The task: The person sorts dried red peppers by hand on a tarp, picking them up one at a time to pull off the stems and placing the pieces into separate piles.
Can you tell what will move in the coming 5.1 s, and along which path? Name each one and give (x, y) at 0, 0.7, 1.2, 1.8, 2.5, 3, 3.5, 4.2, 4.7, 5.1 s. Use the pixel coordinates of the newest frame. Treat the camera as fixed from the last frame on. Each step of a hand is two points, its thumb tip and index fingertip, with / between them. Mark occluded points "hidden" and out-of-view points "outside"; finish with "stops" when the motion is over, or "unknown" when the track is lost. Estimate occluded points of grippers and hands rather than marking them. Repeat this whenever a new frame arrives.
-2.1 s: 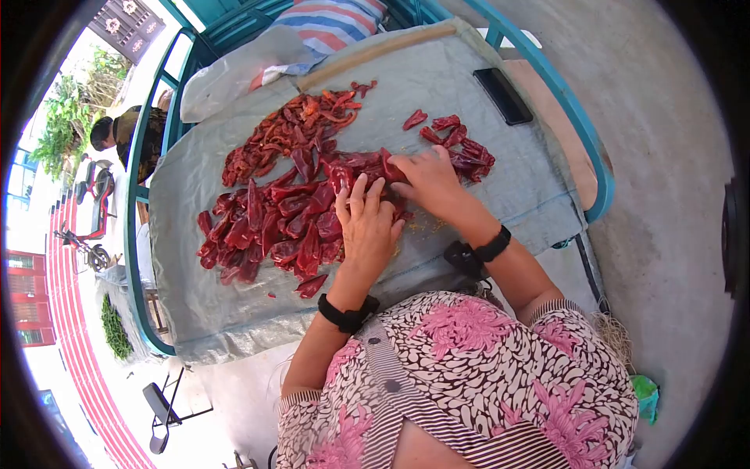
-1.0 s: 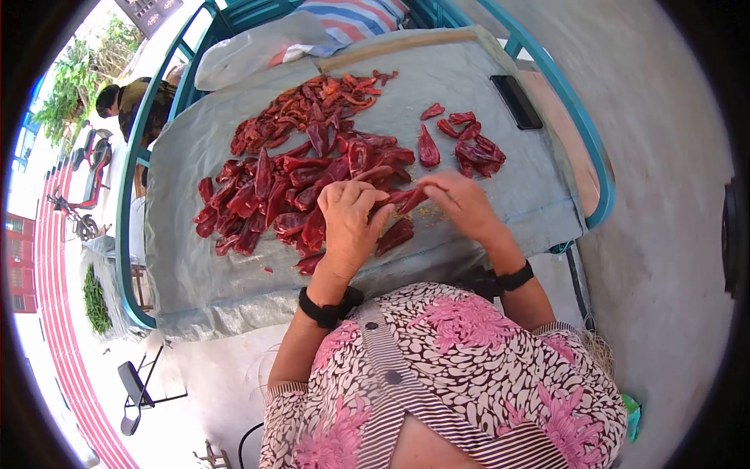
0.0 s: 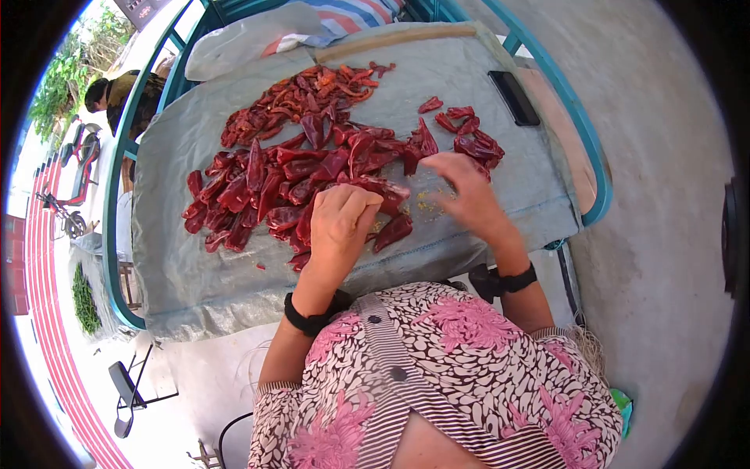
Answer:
plump dark red pepper: (393, 231) (393, 231) (393, 231) (402, 226) (422, 202) hidden hidden hidden hidden hidden
slim orange-red pepper: hidden (380, 183) (380, 183) (380, 183) (380, 183) (406, 190) (429, 187) (418, 225) stops
long dried red pepper: hidden hidden hidden (391, 148) (391, 148) (391, 148) (391, 148) (405, 141) (424, 137) hidden
red pepper with yellow patch: hidden hidden hidden hidden hidden hidden hidden hidden (402, 166) (429, 145)
left hand: (373, 206)/(376, 199) (380, 210)/(396, 191) (370, 198)/(381, 179) (402, 235)/(400, 209) (403, 210)/(405, 198) (387, 201)/(395, 192) (424, 196)/(429, 172) (375, 187)/(379, 173) (395, 188)/(398, 162) (361, 189)/(350, 162)
right hand: (430, 193)/(427, 167) (453, 163)/(455, 135) (436, 150)/(438, 135) (447, 160)/(452, 151) (422, 219)/(420, 198) (425, 170)/(413, 156) (452, 135)/(452, 118) (421, 154)/(413, 134) (403, 179)/(393, 157) (447, 140)/(442, 125)

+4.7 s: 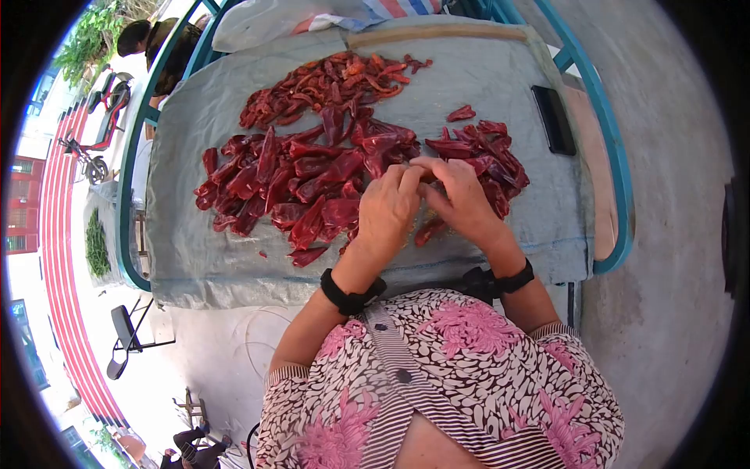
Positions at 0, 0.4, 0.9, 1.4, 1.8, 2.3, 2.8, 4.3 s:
red pepper with yellow patch: (424, 175) (456, 155) (449, 156) (449, 156) (449, 156) hidden hidden hidden
dark dried red pepper: hidden hidden (397, 184) (443, 185) (443, 185) hidden hidden hidden
dried red pepper: hidden hidden hidden hidden (400, 158) (396, 174) hidden hidden
left hand: (413, 193)/(420, 168) (379, 187)/(371, 159) (396, 204)/(389, 166) (381, 173)/(386, 140) (395, 172)/(396, 141) (388, 210)/(376, 165) (387, 227)/(392, 194) (408, 176)/(388, 163)
right hand: (423, 188)/(416, 164) (475, 152)/(473, 135) (404, 199)/(404, 168) (463, 187)/(469, 158) (441, 190)/(441, 160) (421, 180)/(411, 158) (412, 169)/(404, 145) (405, 194)/(410, 173)

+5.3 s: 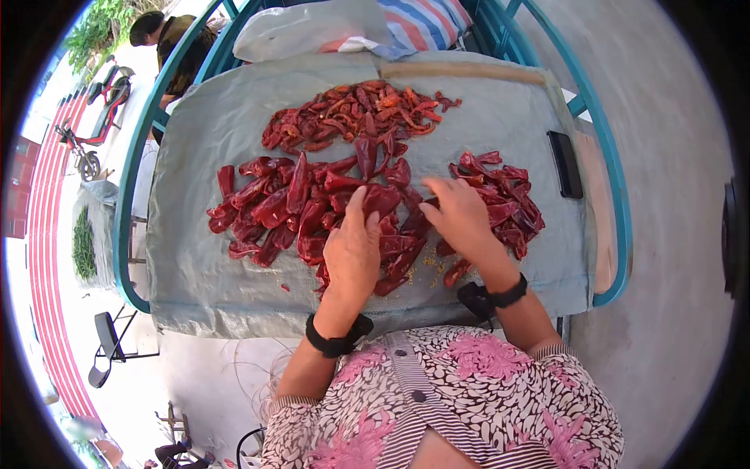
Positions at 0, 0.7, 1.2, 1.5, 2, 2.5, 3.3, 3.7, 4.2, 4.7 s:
left hand: (373, 217)/(363, 189) (422, 229)/(417, 217) (428, 232)/(428, 210) (428, 240)/(431, 219) (393, 224)/(376, 186) (390, 222)/(372, 187) unknown
right hand: (425, 208)/(427, 185) (445, 221)/(444, 192) (481, 203)/(488, 173) (450, 227)/(441, 210) (426, 186)/(422, 163) (453, 182)/(449, 162) (463, 165)/(463, 156) (363, 155)/(370, 131) (412, 148)/(419, 130) (398, 203)/(398, 191)

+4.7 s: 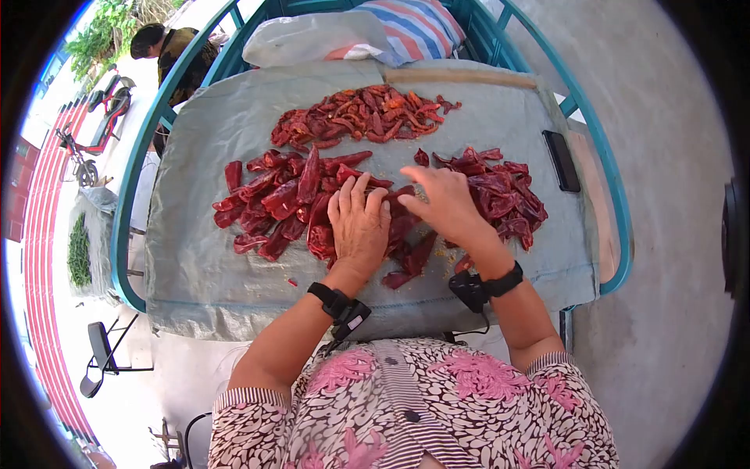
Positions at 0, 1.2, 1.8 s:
broad dried red pepper: (400, 199) (468, 185) (470, 187)
wrinkled dried red pepper: hidden (405, 218) (428, 207)
left hand: (384, 205)/(381, 187) (390, 215)/(389, 199) (416, 221)/(422, 206)
right hand: (409, 194)/(409, 182) (486, 210)/(493, 198) (442, 231)/(445, 201)

